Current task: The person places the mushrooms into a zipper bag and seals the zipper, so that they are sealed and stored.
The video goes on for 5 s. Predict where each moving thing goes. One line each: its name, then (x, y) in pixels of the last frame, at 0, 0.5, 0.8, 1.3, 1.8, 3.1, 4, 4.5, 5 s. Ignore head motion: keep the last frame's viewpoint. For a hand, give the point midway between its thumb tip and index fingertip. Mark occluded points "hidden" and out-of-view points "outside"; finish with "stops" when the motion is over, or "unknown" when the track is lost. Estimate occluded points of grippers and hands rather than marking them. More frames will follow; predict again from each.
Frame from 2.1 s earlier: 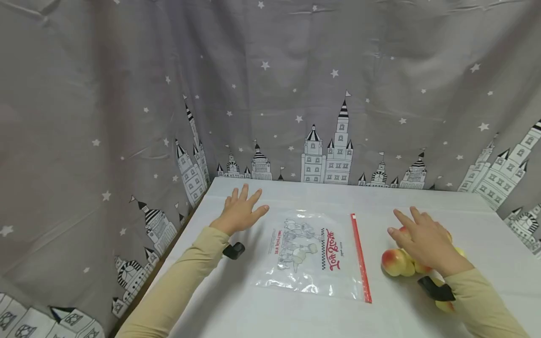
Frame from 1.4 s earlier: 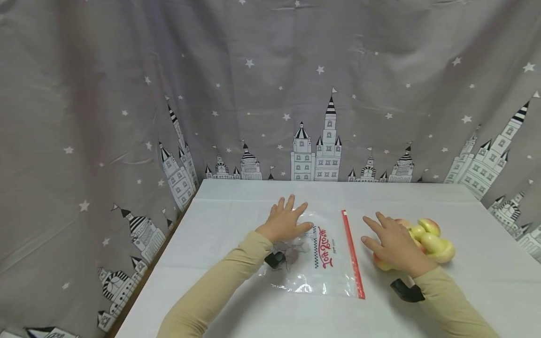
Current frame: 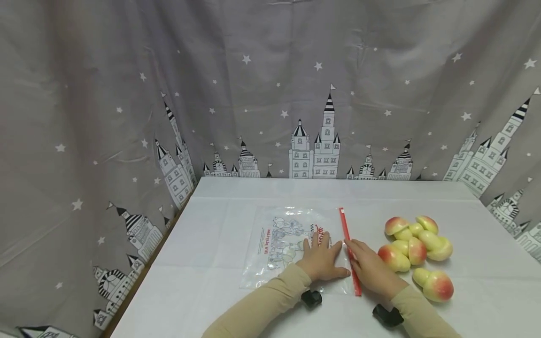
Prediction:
left hand: (335, 256) (334, 255) (332, 254) (329, 250) (327, 253) (324, 242) (325, 241) (324, 242) (320, 240)
right hand: (338, 250) (344, 253) (343, 255) (342, 254) (342, 249) (334, 256) (330, 253) (334, 263) (336, 265)

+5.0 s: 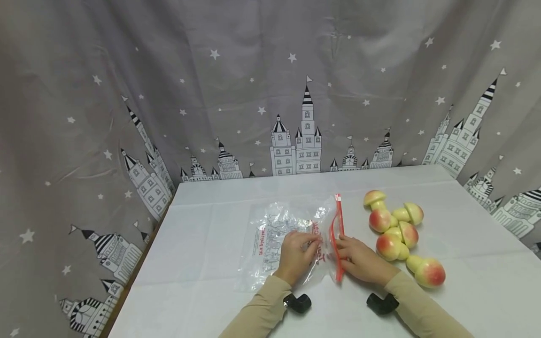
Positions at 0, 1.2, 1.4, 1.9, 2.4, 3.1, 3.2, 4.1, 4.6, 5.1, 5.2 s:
yellow toy mushroom with red cap: (426, 271) (424, 268) (425, 270) (425, 271) (396, 233) (336, 233) (332, 232) (321, 228) (317, 227) (308, 225) (305, 223)
right hand: (326, 262) (409, 255) (413, 265) (412, 265) (385, 231) (326, 229) (322, 229) (317, 228) (317, 229) (312, 232) (311, 233)

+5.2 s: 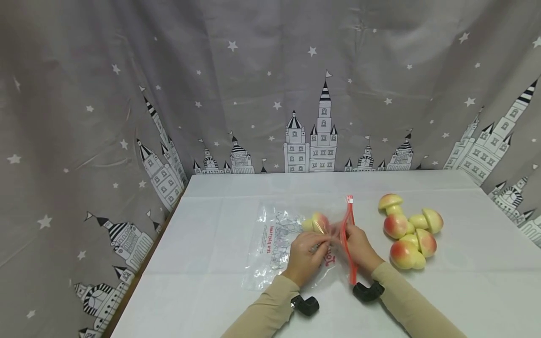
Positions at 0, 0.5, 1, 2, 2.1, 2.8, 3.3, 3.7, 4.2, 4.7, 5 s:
yellow toy mushroom with red cap: (422, 242) (422, 242) (422, 242) (422, 242) (421, 242) (420, 242) (420, 242) (420, 241) (420, 241) (428, 232) (425, 220)
right hand: (322, 234) (317, 235) (339, 231) (420, 229) (417, 230) (412, 231) (412, 232) (412, 232) (412, 232) (420, 223) (415, 210)

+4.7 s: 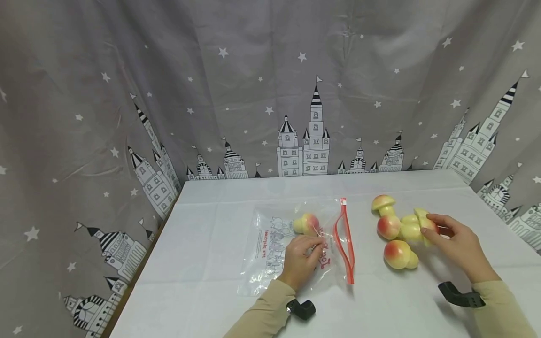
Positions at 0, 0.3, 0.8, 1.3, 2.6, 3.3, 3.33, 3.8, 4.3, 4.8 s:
yellow toy mushroom with red cap: (419, 231) (416, 219) (378, 213) (355, 224) (328, 232) (320, 232) (319, 232) (311, 231) (303, 230) (301, 230)
right hand: (412, 222) (406, 210) (371, 206) (345, 216) (321, 231) (318, 230) (318, 231) (319, 236) (315, 239) (309, 235)

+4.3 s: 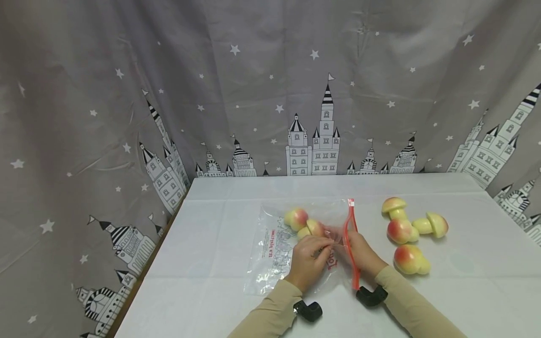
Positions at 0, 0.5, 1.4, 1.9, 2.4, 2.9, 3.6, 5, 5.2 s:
yellow toy mushroom with red cap: (432, 224) (432, 224) (432, 224) (432, 224) (431, 224) (431, 226) (431, 226) (390, 213) (370, 226)
right hand: (324, 240) (317, 236) (379, 205) (431, 197) (426, 208) (422, 212) (423, 212) (379, 204) (357, 215)

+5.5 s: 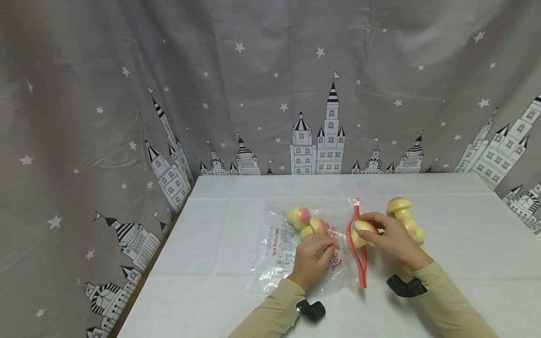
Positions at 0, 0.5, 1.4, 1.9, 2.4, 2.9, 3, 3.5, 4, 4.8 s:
yellow toy mushroom with red cap: (362, 234) (350, 242) (343, 241) (342, 240) (334, 239) (329, 237) (327, 236) (320, 234) stops
right hand: (348, 224) (339, 232) (339, 230) (337, 237) (335, 240) (333, 241) (332, 242) (329, 248) (327, 246) (389, 204)

